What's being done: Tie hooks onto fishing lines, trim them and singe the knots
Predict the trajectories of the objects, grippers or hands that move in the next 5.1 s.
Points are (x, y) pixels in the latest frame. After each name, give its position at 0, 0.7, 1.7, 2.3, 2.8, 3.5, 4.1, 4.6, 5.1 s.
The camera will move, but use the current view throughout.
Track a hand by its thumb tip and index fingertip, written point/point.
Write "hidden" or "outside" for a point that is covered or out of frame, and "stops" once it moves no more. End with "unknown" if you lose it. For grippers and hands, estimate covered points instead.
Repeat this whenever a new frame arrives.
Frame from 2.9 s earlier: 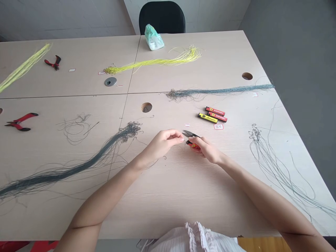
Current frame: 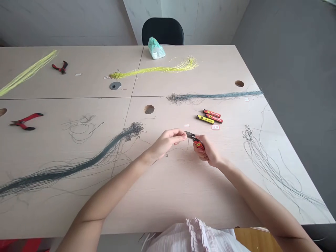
red lighter: (198, 144) (194, 146) (194, 146) (194, 146) (193, 146) (193, 146) (194, 145) (237, 109) (234, 111)
fishing line with hook: (186, 138) (186, 140) (185, 139) (185, 139) (185, 139) (185, 139) (185, 139) (179, 133) (178, 132)
left hand: (189, 138)/(185, 139) (188, 139)/(185, 142) (187, 139)/(185, 141) (187, 139)/(184, 141) (188, 140)/(185, 141) (187, 140)/(185, 142) (187, 138)/(184, 141) (178, 131)/(177, 131) (178, 132)/(177, 132)
right hand: (194, 136)/(202, 147) (189, 139)/(196, 147) (189, 139)/(196, 147) (190, 139)/(197, 148) (190, 139)/(197, 147) (189, 139)/(196, 147) (190, 136)/(197, 147) (236, 108)/(232, 112) (231, 114)/(228, 110)

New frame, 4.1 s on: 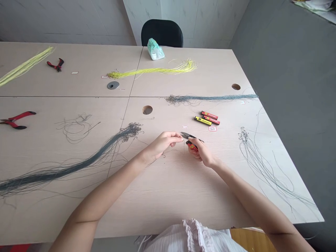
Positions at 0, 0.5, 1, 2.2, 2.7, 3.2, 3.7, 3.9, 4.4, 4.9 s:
red lighter: (192, 146) (234, 112) (231, 113) (234, 115) stops
yellow lighter: (203, 120) (203, 120) (203, 120) (203, 123) (204, 127) (205, 127) (205, 126) (203, 129) (190, 142) (187, 143)
fishing line with hook: (183, 140) (177, 134) (176, 134) (176, 134) (176, 133) (176, 134) (177, 134) (177, 134) (178, 137) (179, 139)
left hand: (185, 140)/(182, 142) (176, 132)/(175, 133) (176, 133)/(175, 134) (176, 134)/(175, 135) (177, 135)/(175, 135) (176, 135)/(176, 135) (176, 135)/(176, 134) (177, 134)/(176, 134) (179, 137)/(177, 138) (179, 138)/(178, 141)
right hand: (187, 137)/(194, 148) (232, 110)/(229, 114) (228, 116)/(225, 112) (202, 118)/(200, 124) (202, 121)/(206, 132) (203, 120)/(207, 131) (203, 120)/(206, 131) (200, 122)/(205, 133) (186, 134)/(192, 147) (183, 136)/(193, 146)

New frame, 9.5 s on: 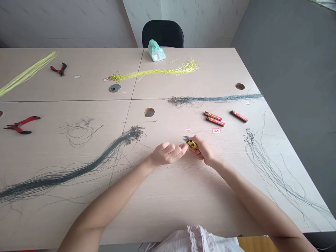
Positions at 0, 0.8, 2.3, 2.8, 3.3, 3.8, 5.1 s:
yellow lighter: (193, 144) (193, 145) (194, 145) (194, 145) (194, 144) (205, 135) (230, 120)
fishing line with hook: (187, 146) (187, 146) (188, 146) (188, 146) (184, 144) (176, 141) (177, 139)
left hand: (182, 143)/(185, 145) (182, 144)/(184, 146) (182, 145)/(185, 149) (181, 146)/(186, 151) (178, 143)/(185, 146) (175, 138)/(172, 142) (176, 135)/(175, 137)
right hand: (190, 139)/(196, 148) (190, 139)/(195, 148) (190, 138)/(196, 148) (189, 138)/(197, 149) (190, 138)/(197, 148) (205, 122)/(204, 141) (228, 118)/(227, 119)

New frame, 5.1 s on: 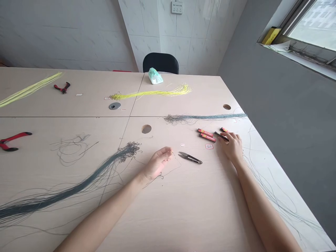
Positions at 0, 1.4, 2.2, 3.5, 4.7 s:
red lighter: (207, 137) (205, 137) (207, 139) (199, 143) (186, 154)
right hand: (219, 135)/(219, 136) (208, 125)/(206, 142) (206, 129)/(209, 141) (198, 130)/(197, 144) (186, 146)/(184, 157)

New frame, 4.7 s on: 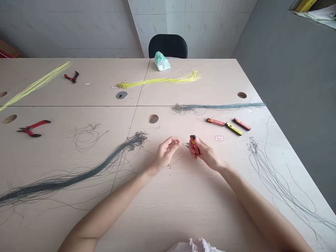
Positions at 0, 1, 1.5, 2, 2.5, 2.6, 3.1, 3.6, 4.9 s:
right hand: (195, 137)/(192, 148) (190, 144)/(200, 153) stops

